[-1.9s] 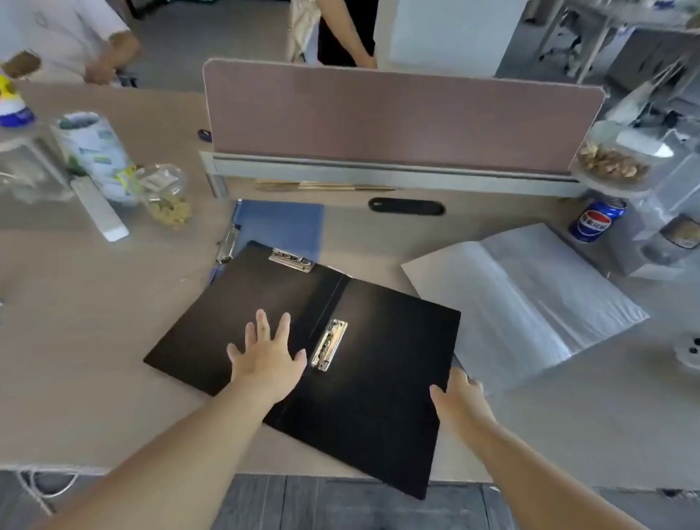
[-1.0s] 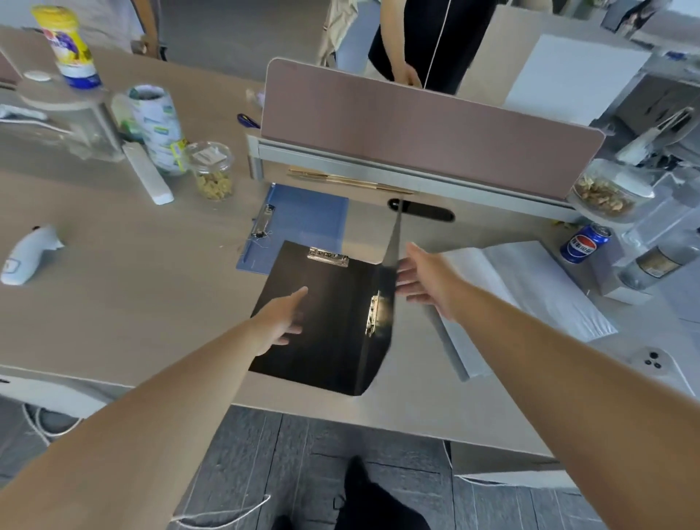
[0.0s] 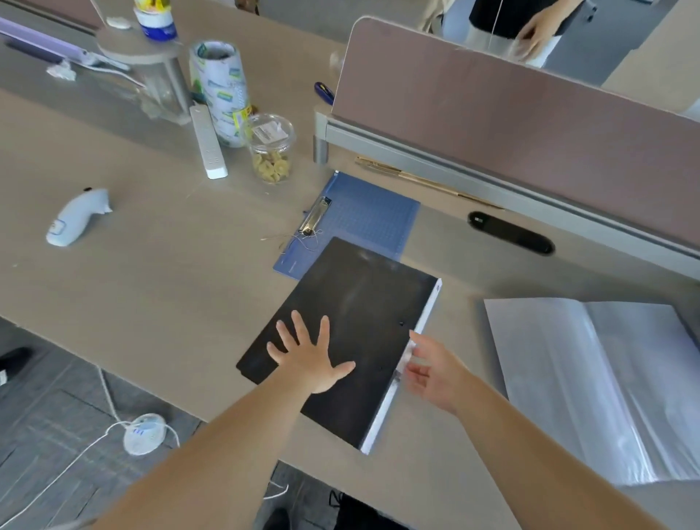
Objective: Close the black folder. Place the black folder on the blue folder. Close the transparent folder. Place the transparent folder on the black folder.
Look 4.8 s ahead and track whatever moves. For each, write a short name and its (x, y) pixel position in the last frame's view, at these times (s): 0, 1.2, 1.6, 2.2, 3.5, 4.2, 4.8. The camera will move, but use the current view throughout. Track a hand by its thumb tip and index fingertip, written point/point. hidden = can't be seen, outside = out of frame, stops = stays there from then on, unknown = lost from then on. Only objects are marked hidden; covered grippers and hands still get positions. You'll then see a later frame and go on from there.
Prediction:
black folder: (348, 337) (361, 370) (372, 370) stops
transparent folder: (607, 388) (607, 388) (607, 388) (633, 391) (681, 383) (658, 382) (609, 406)
left hand: (351, 360)/(322, 315) (303, 351)/(313, 344) unknown
right hand: (405, 334)/(405, 350) (434, 446)/(429, 438) (560, 490)/(565, 495) outside outside outside (675, 443)/(666, 438)

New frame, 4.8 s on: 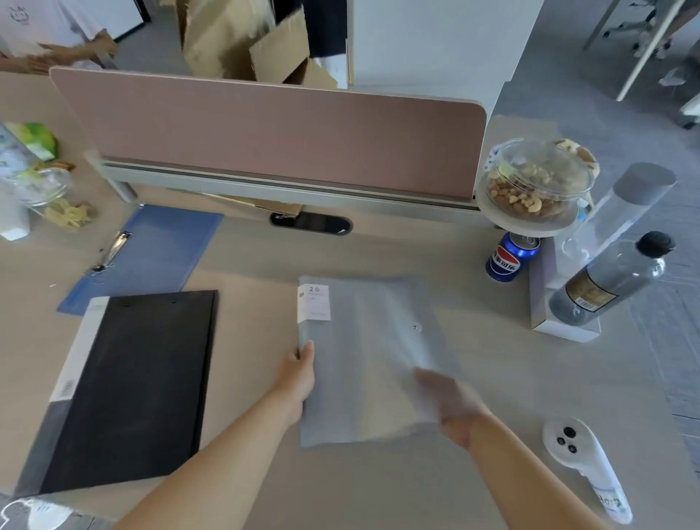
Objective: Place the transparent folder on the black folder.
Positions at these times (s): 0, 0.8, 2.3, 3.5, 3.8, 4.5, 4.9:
black folder: (129, 388) (129, 388) (141, 385) (126, 277) (145, 268) (132, 278) (102, 233)
transparent folder: (374, 361) (315, 349) (125, 392) (113, 273) (131, 266) (119, 275) (83, 237)
blue clipboard folder: (148, 257) (148, 257) (148, 257) (148, 278) (163, 274) (147, 249) (135, 231)
left hand: (313, 342)/(322, 354) (269, 342)/(266, 331) (83, 382)/(85, 382) (81, 255)/(74, 254) (101, 240)/(101, 249) (77, 259)/(95, 269) (24, 254)/(34, 234)
right hand: (412, 380)/(405, 377) (373, 363)/(362, 369) (175, 389)/(189, 377) (171, 275)/(177, 279) (183, 266)/(190, 272) (169, 259)/(171, 265) (131, 247)/(126, 235)

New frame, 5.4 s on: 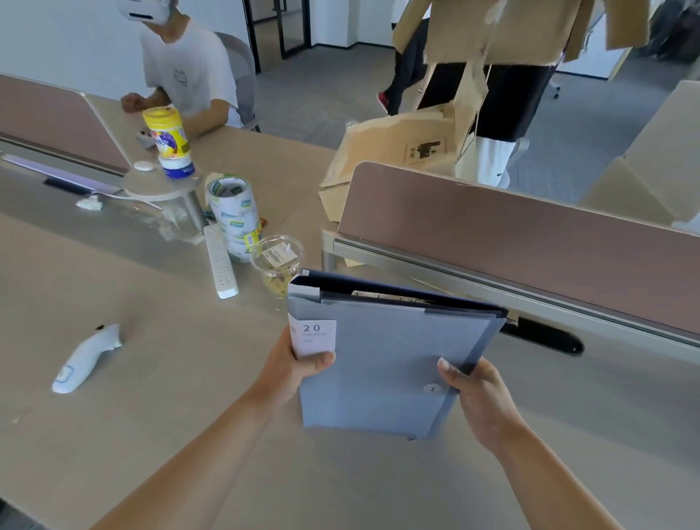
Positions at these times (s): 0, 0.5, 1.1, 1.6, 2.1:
black folder: (392, 352) (392, 348) (365, 390) (358, 349) (357, 349)
transparent folder: (385, 361) (387, 355) (362, 390) (354, 350) (353, 349)
left hand: (334, 361)/(328, 329) (343, 357)/(330, 332) (323, 336)/(320, 346) (323, 299)/(315, 315) (316, 304)/(307, 326)
right hand: (440, 366)/(428, 346) (432, 367)/(431, 367) (422, 376)/(416, 391) (409, 339)/(407, 351) (406, 338)/(412, 350)

